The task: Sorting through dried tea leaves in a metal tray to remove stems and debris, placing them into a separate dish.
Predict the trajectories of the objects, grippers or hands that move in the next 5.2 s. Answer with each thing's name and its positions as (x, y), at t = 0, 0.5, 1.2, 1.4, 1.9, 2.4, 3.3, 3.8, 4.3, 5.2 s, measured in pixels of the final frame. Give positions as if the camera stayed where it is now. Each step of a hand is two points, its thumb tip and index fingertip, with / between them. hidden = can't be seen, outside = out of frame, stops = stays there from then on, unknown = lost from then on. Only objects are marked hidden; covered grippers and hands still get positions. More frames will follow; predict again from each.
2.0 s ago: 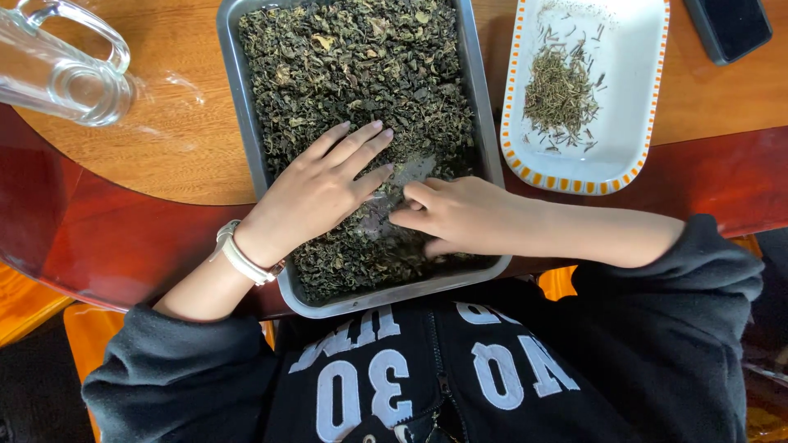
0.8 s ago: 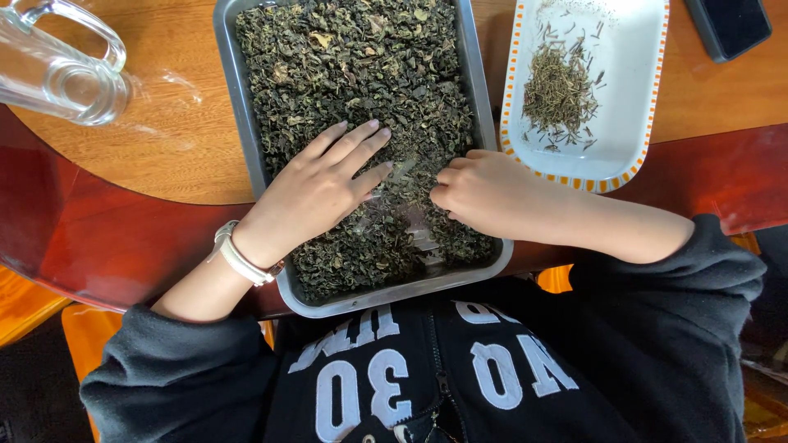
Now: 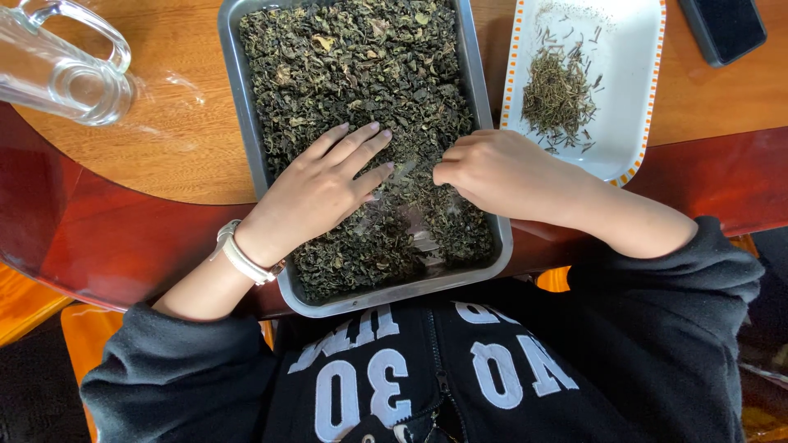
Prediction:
right hand: (456, 172)/(459, 190) (449, 200)/(455, 196) (438, 180)/(438, 180) (437, 186)/(440, 187) (450, 157)/(461, 159) (527, 86)/(561, 92) (573, 73)/(546, 98) (500, 104)/(506, 104) (399, 262)/(363, 247) (405, 213)/(404, 217)

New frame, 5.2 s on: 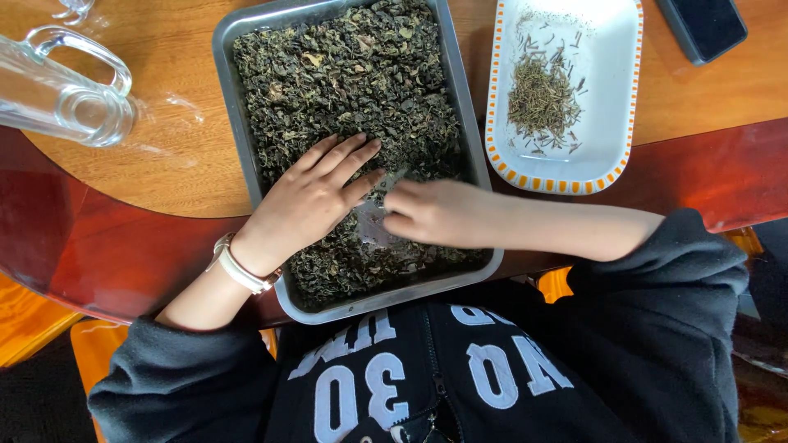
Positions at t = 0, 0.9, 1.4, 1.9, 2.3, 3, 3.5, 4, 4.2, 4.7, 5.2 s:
right hand: (400, 220)/(398, 223) (427, 218)/(416, 199) (414, 227)/(406, 219) (455, 230)/(435, 204) (474, 242)/(441, 234) (438, 179)/(429, 182) (427, 173)/(414, 177) (421, 164)/(431, 176) (419, 167)/(433, 178) (425, 172)/(427, 181) (436, 181)/(439, 179)

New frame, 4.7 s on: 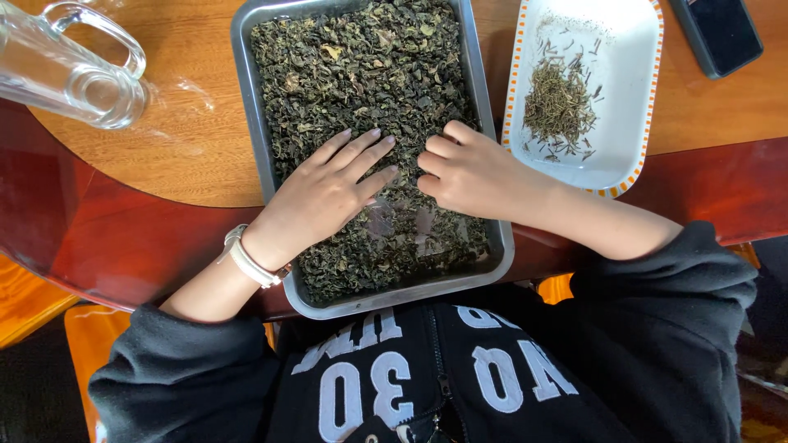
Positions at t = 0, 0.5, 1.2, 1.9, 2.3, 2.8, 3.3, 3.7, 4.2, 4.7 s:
left hand: (370, 201)/(387, 178) (366, 198)/(385, 180) (384, 227)/(366, 212) (372, 219)/(380, 216) (344, 247)/(357, 227) (361, 274)/(387, 255) (362, 162)/(356, 154) (351, 145)/(342, 152) (343, 118)/(333, 132) (341, 111)/(332, 120)
right hand: (436, 172)/(438, 181) (448, 181)/(451, 179) (454, 167)/(465, 177) (601, 75)/(595, 88) (495, 234)/(483, 221) (450, 267)/(431, 262) (440, 214)/(429, 216) (421, 245)/(394, 239) (366, 257)/(336, 255) (331, 271)/(314, 270)

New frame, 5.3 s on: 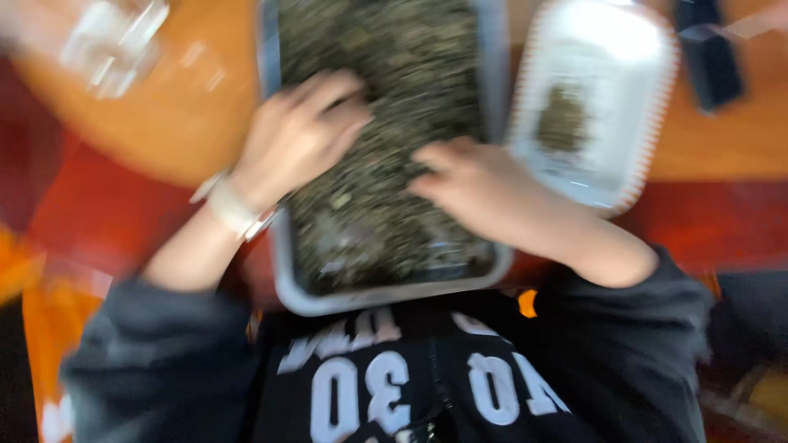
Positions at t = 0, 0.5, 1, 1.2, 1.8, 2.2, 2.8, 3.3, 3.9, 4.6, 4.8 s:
dried green tea leaves: (382, 129) (208, 199) (375, 111) (428, 115) (429, 98) (428, 94) (422, 94) (423, 97) (422, 100) (422, 96) (420, 91)
left hand: (359, 119)/(356, 119) (221, 262)/(221, 250) (370, 174)/(389, 171) (414, 155)/(417, 158) (418, 222)/(429, 206) (393, 150)/(400, 142) (407, 123)/(393, 135) (407, 155)/(401, 153) (405, 164)/(413, 163) (413, 171)/(418, 170) (427, 161)/(427, 157)
right hand: (432, 186)/(423, 189) (312, 326)/(298, 339) (387, 247)/(395, 255) (439, 233)/(443, 244) (510, 140)/(503, 132) (512, 155)/(514, 177) (481, 137)/(487, 147) (485, 141)/(485, 150) (483, 146)/(478, 151) (470, 140)/(468, 152) (473, 128)/(476, 146)

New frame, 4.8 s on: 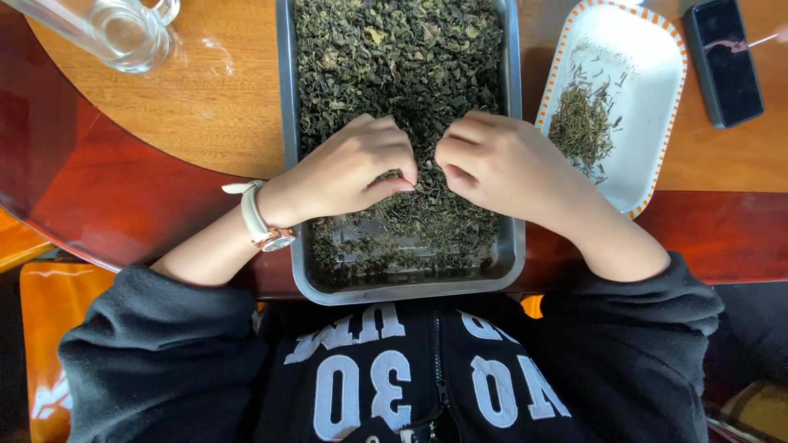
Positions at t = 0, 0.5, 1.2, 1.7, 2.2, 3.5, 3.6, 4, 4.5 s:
pinch of thin tea stems: hidden hidden hidden hidden hidden hidden (541, 134) (599, 141) (617, 140)
left hand: (409, 187)/(408, 184) (415, 196)/(413, 191) (417, 198)/(418, 193) (394, 170)/(378, 175) (357, 204)/(374, 140) (396, 131)/(399, 115) (402, 121)/(398, 119) (408, 112)/(400, 120) (408, 121)/(397, 128)
right hand: (451, 156)/(455, 173) (428, 191)/(424, 203) (421, 198)/(427, 201) (589, 132)/(587, 141) (593, 151)/(592, 142) (479, 136)/(464, 131) (490, 131)/(479, 134) (553, 152)/(558, 147) (568, 138)/(576, 138)

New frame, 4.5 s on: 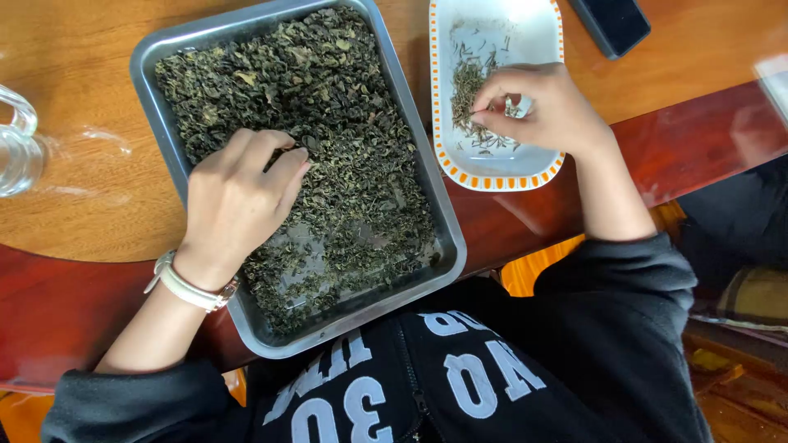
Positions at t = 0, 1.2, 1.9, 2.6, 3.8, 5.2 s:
pinch of thin tea stems: (515, 107) (493, 93) hidden hidden hidden hidden
left hand: (305, 152)/(297, 162) (303, 167)/(298, 165) (303, 164)/(299, 165) (302, 163)/(301, 162) (303, 162)/(302, 162) (294, 176)/(286, 174)
right hand: (471, 118)/(478, 116) (466, 108)/(462, 108) (480, 81)/(463, 67) (501, 61)/(491, 60) (503, 54)/(498, 56) (345, 157)/(341, 152)

